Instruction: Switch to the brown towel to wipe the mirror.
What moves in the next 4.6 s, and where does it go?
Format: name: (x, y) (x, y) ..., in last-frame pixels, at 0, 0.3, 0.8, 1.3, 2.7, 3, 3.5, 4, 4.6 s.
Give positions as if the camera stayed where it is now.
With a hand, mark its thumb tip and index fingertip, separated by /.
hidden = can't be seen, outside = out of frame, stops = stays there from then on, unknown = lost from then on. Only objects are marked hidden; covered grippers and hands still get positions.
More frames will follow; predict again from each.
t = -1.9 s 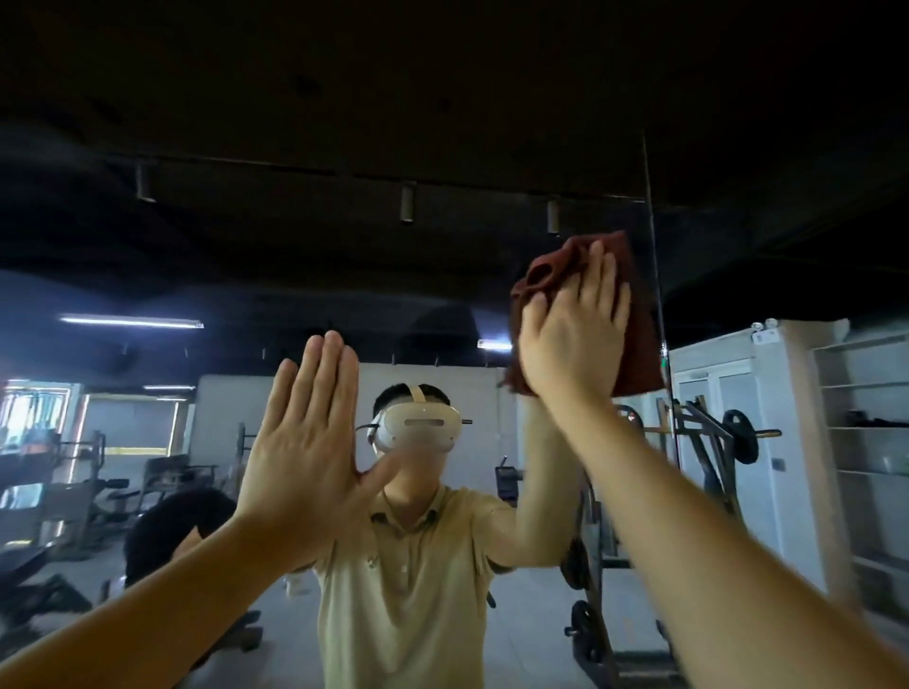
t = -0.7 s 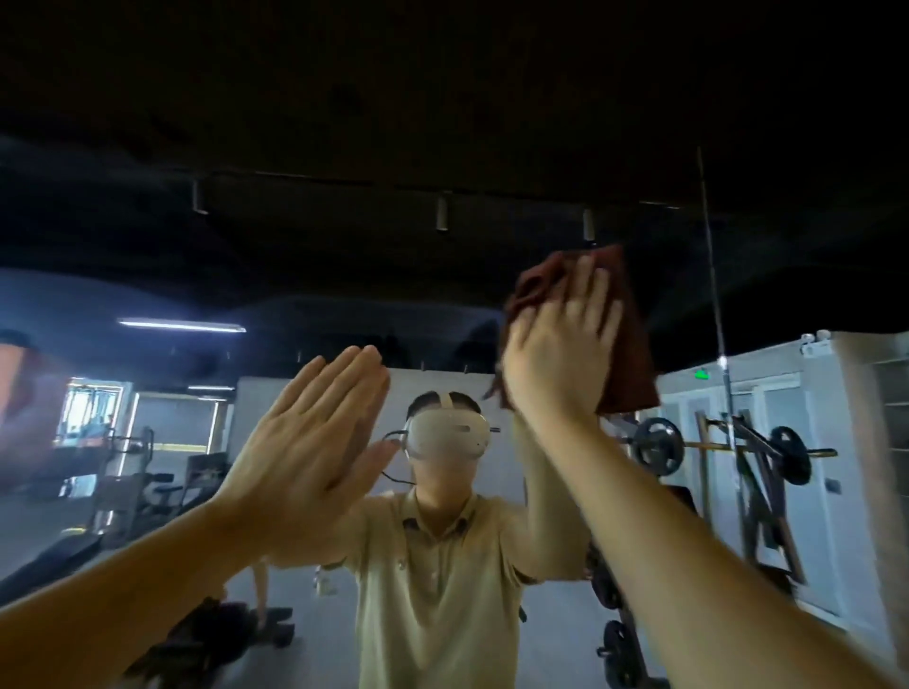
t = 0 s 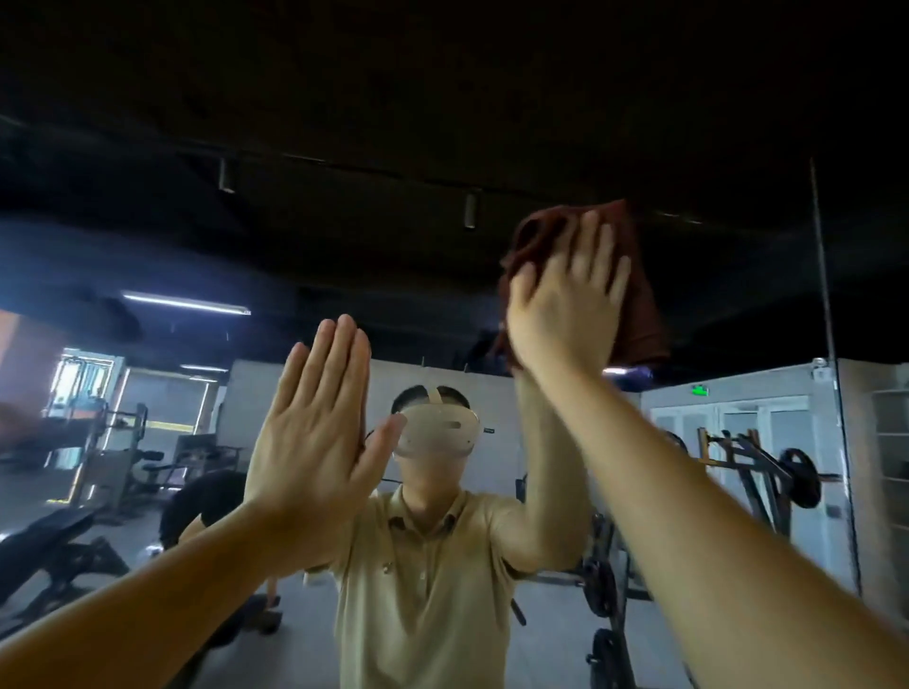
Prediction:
brown towel: (579, 287) (517, 466) (458, 412) (492, 364) (420, 568) (635, 554) outside outside outside
left hand: (395, 410)/(356, 333) (399, 427)/(358, 339) (400, 439)/(355, 343) (397, 439)/(354, 344) (338, 565)/(349, 469) (317, 608)/(292, 510) (320, 624)/(293, 519) outside/(259, 644) outside
right hand: (533, 260)/(579, 222) (498, 503)/(459, 429) (410, 432)/(418, 359) (442, 347)/(477, 297) (356, 631)/(350, 548) (589, 545)/(620, 484) outside/(450, 629) outside outside

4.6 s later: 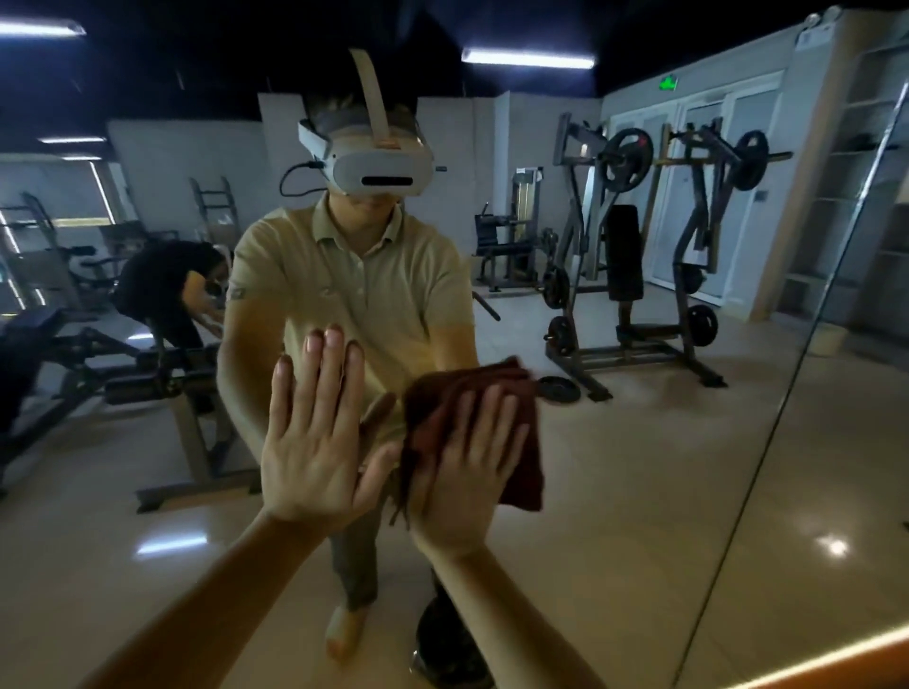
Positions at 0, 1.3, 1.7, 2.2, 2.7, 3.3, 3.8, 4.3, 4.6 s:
brown towel: (472, 438) (356, 88) outside outside outside outside outside outside outside
left hand: (391, 425)/(344, 344) (126, 209)/(4, 84) (155, 241)/(11, 95) outside outside outside outside outside outside
right hand: (425, 434)/(469, 385) (269, 83)/outside outside outside outside outside outside outside outside

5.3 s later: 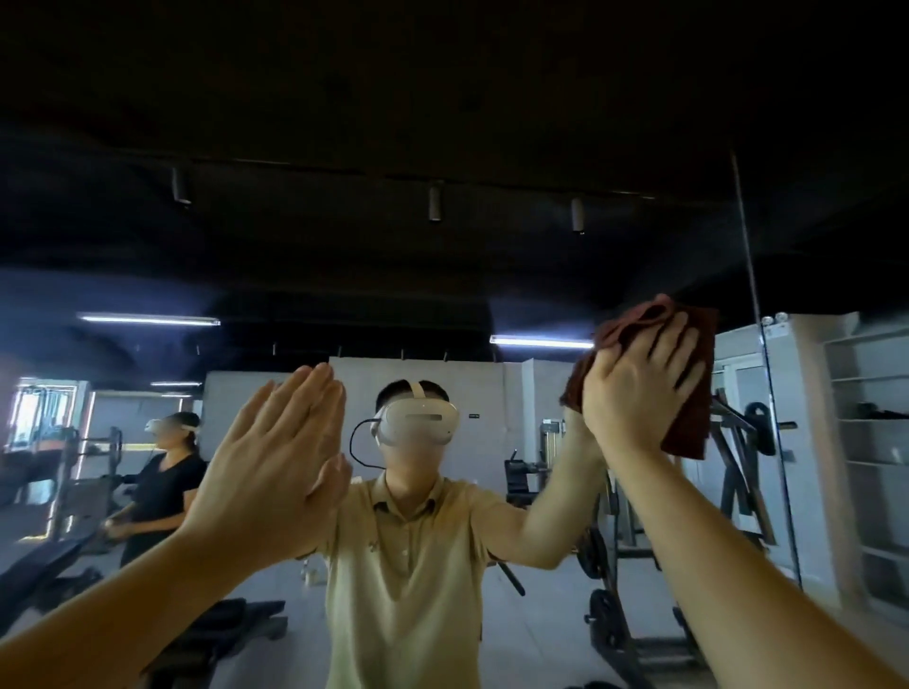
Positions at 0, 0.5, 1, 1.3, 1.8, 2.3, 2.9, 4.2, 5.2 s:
brown towel: (646, 375) (216, 310) (270, 302) (38, 352) (236, 342) (202, 370) (177, 432) (72, 545) outside
left hand: (345, 458)/(335, 383) outside outside outside outside outside outside outside outside
right hand: (618, 349)/(663, 324) (159, 304)/(197, 254) (225, 289)/(292, 256) outside/(33, 296) (193, 305)/(259, 278) (166, 366)/(215, 316) (151, 432)/(184, 371) (45, 563)/(60, 491) outside

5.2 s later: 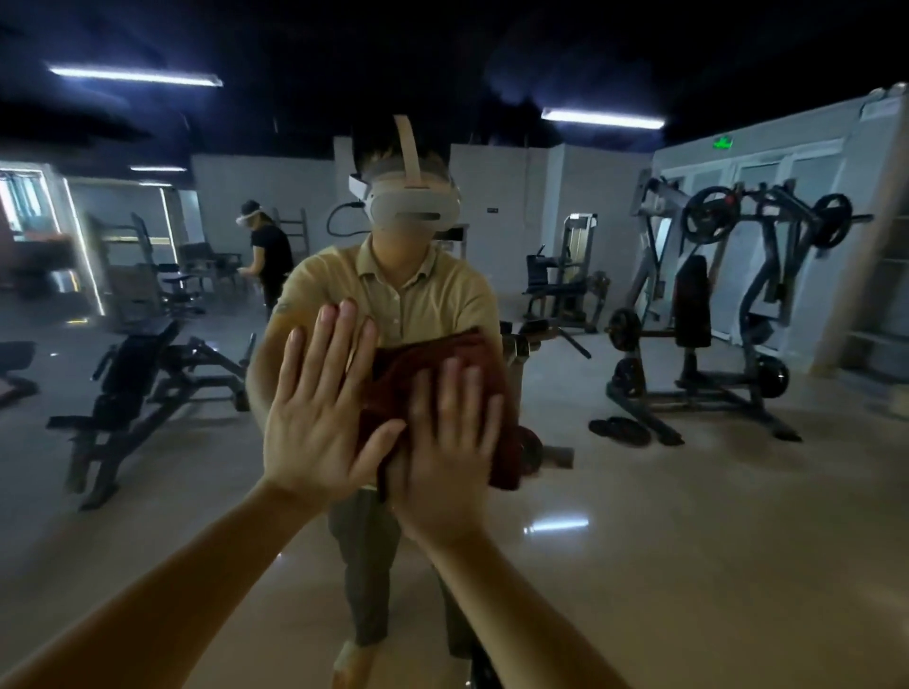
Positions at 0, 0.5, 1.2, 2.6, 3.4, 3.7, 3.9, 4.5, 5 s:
brown towel: (443, 412) (573, 212) outside (245, 114) outside outside (395, 5) outside outside
left hand: (397, 405)/(360, 322) (360, 392)/(350, 311) (337, 144)/(264, 19) outside (337, 55)/outside (290, 69)/outside (222, 90)/outside outside outside
right hand: (392, 426)/(423, 368) (527, 173)/(592, 131) outside (199, 158)/(158, 65) outside outside (334, 13)/outside outside outside

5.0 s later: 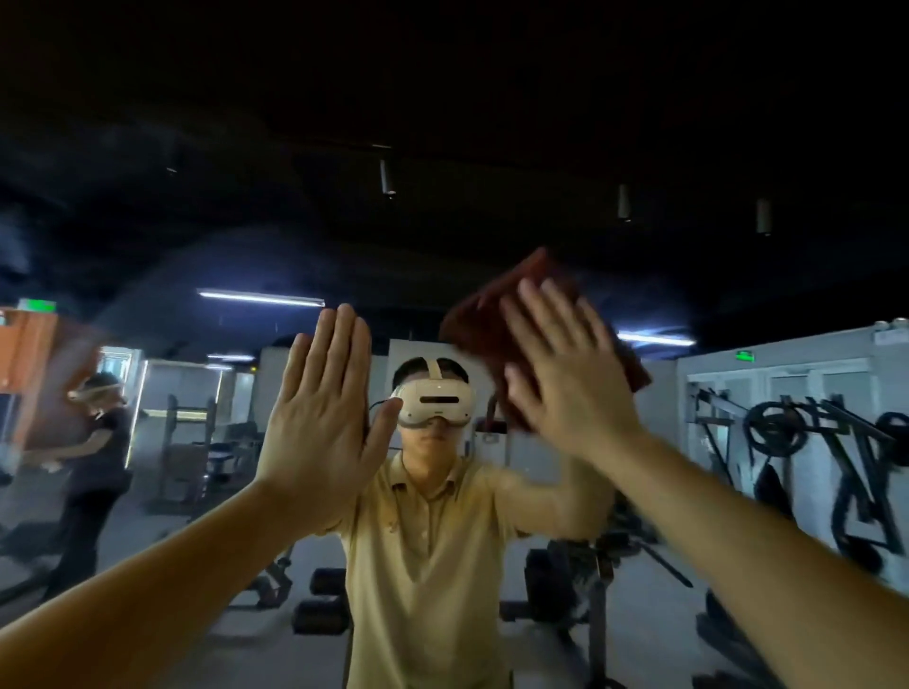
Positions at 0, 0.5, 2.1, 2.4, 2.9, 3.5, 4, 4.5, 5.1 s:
brown towel: (540, 344) (485, 430) (479, 239) (329, 455) (204, 384) (166, 355) (190, 241) (424, 308) (595, 327)
left hand: (393, 396)/(357, 325) (380, 411)/(356, 330) (275, 426)/(218, 329) (251, 455)/(221, 338) (96, 369)/(104, 311) (29, 343)/(56, 335) outside/(13, 292) (91, 427)/(99, 369) (339, 408)/(290, 337)
right hand: (506, 360)/(510, 299) (455, 455)/(447, 387) (432, 244)/(459, 197) (316, 488)/(284, 427) (151, 408)/(158, 339) (115, 385)/(108, 319) (136, 260)/(162, 201) (381, 300)/(423, 256) (566, 329)/(600, 286)

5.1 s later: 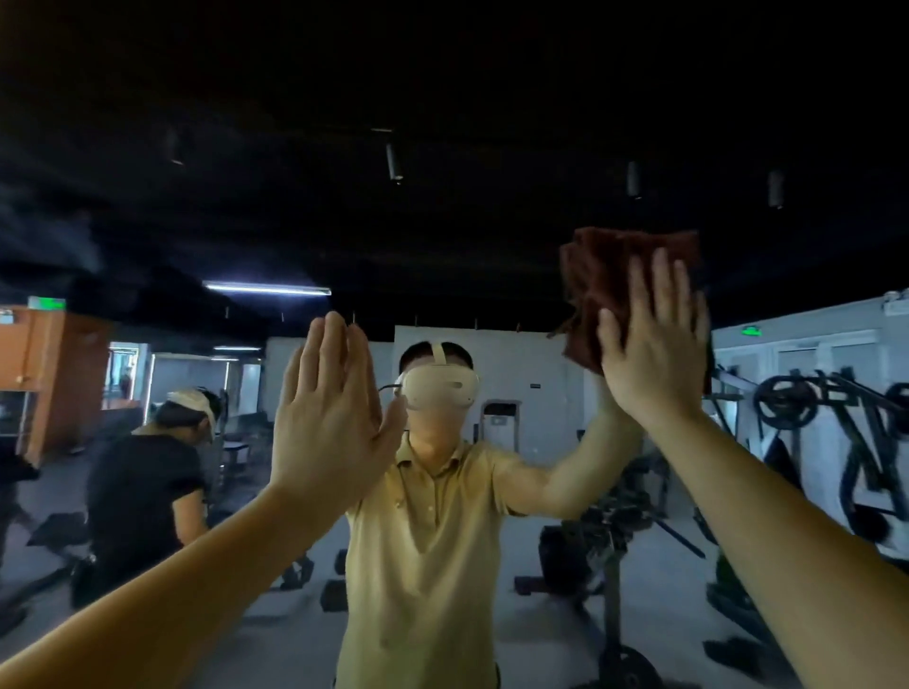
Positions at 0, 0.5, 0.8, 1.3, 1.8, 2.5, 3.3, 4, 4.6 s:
brown towel: (635, 308) (282, 444) (301, 460) (90, 479) (425, 459) (265, 518) (156, 632) (113, 661) outside
left hand: (401, 392)/(349, 328) (209, 458)/(226, 440) (342, 465)/(320, 414) (167, 475)/(131, 415) (468, 493)/(472, 428) (345, 521)/(310, 459) (229, 634)/(199, 563) (191, 683)/(164, 601) outside/(104, 623)
right hand: (607, 311)/(637, 268) (252, 462)/(282, 389) (358, 462)/(343, 402) (322, 496)/(330, 455) (517, 491)/(511, 435) (427, 593)/(416, 528) (349, 633)/(356, 548) (349, 638)/(354, 544) (349, 648)/(354, 554)

